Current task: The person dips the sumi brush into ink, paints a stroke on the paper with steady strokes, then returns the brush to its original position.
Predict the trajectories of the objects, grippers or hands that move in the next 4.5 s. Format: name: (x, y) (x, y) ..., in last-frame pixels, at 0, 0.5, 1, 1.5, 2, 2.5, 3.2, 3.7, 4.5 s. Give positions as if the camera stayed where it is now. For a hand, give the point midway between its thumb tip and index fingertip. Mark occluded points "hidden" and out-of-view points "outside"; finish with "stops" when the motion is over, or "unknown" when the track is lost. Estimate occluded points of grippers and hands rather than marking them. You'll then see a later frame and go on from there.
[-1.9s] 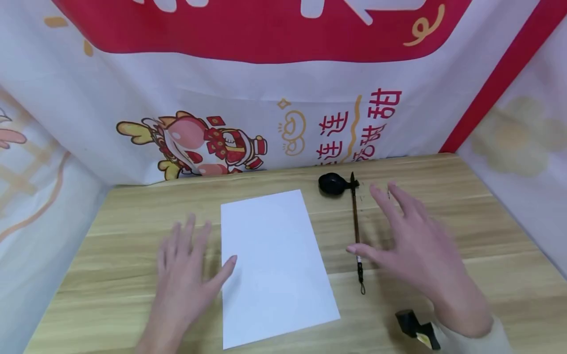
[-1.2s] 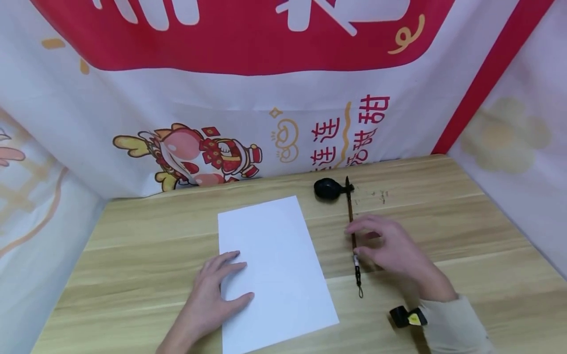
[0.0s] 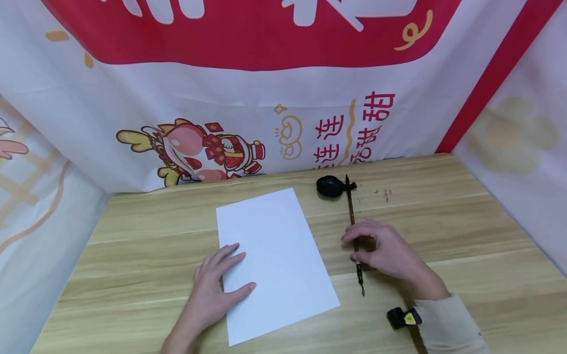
brown calligraphy brush with black tip: (354, 235) (353, 234) (353, 232) (357, 223) (360, 218) (354, 188) (347, 148) stops
right hand: (343, 249) (348, 246) (348, 247) (355, 233) (357, 218) (354, 184) (342, 137) stops

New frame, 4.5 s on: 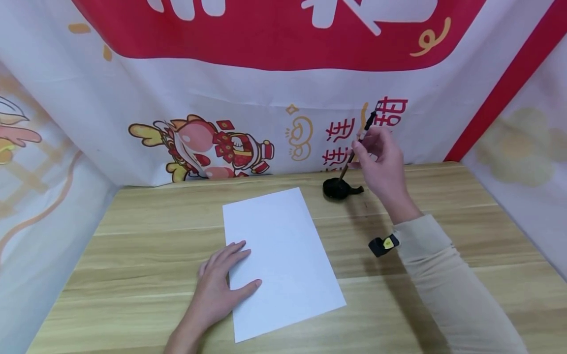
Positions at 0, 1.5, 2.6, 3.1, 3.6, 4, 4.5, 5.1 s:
brown calligraphy brush with black tip: (357, 149) (362, 153) (362, 153) (365, 151) (365, 153) (364, 153) (364, 154) (371, 151)
right hand: (351, 138) (355, 146) (355, 147) (359, 147) (360, 147) (357, 147) (359, 147) (364, 145)

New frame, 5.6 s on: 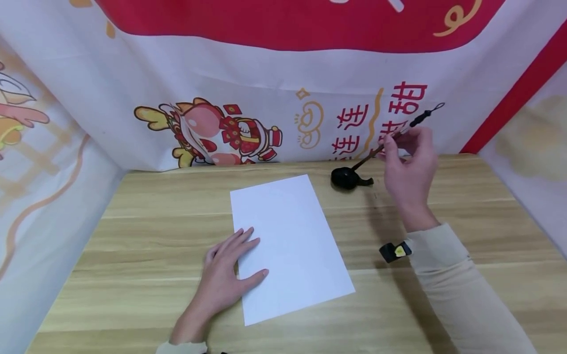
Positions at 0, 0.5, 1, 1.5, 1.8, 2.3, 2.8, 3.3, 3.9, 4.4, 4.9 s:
brown calligraphy brush with black tip: (390, 141) (395, 138) (398, 138) (395, 142) (394, 140) (394, 140) (392, 139) (390, 142) (387, 142) (384, 140) (376, 140)
right hand: (388, 132) (395, 128) (395, 129) (392, 133) (392, 130) (391, 131) (388, 131) (387, 132) (383, 132) (381, 132) (376, 130)

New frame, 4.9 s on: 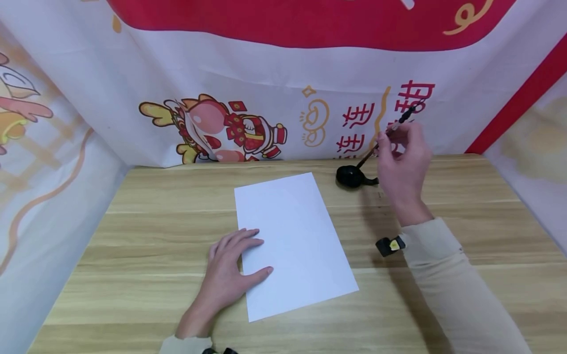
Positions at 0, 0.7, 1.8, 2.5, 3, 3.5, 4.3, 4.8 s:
brown calligraphy brush with black tip: (383, 140) (391, 135) (384, 152) (364, 188) (363, 191) (332, 195) (297, 208) (293, 209)
right hand: (382, 129) (384, 126) (381, 143) (367, 178) (363, 181) (330, 187) (295, 201) (290, 203)

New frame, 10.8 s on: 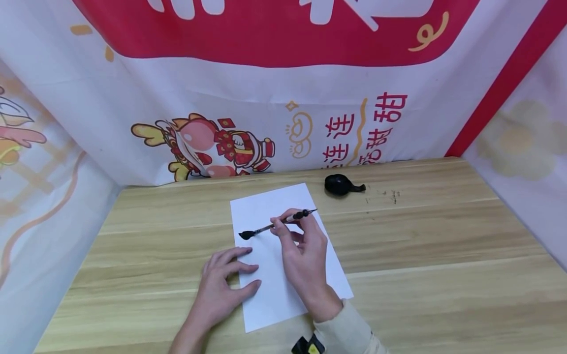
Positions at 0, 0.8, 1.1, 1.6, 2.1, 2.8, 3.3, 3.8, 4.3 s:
brown calligraphy brush with black tip: (277, 224) (277, 225) (278, 225) (280, 224) (284, 223) (290, 220) (296, 218) (301, 217) (305, 215)
right hand: (272, 219) (271, 221) (271, 221) (274, 220) (277, 218) (283, 215) (290, 213) (296, 211) (298, 210)

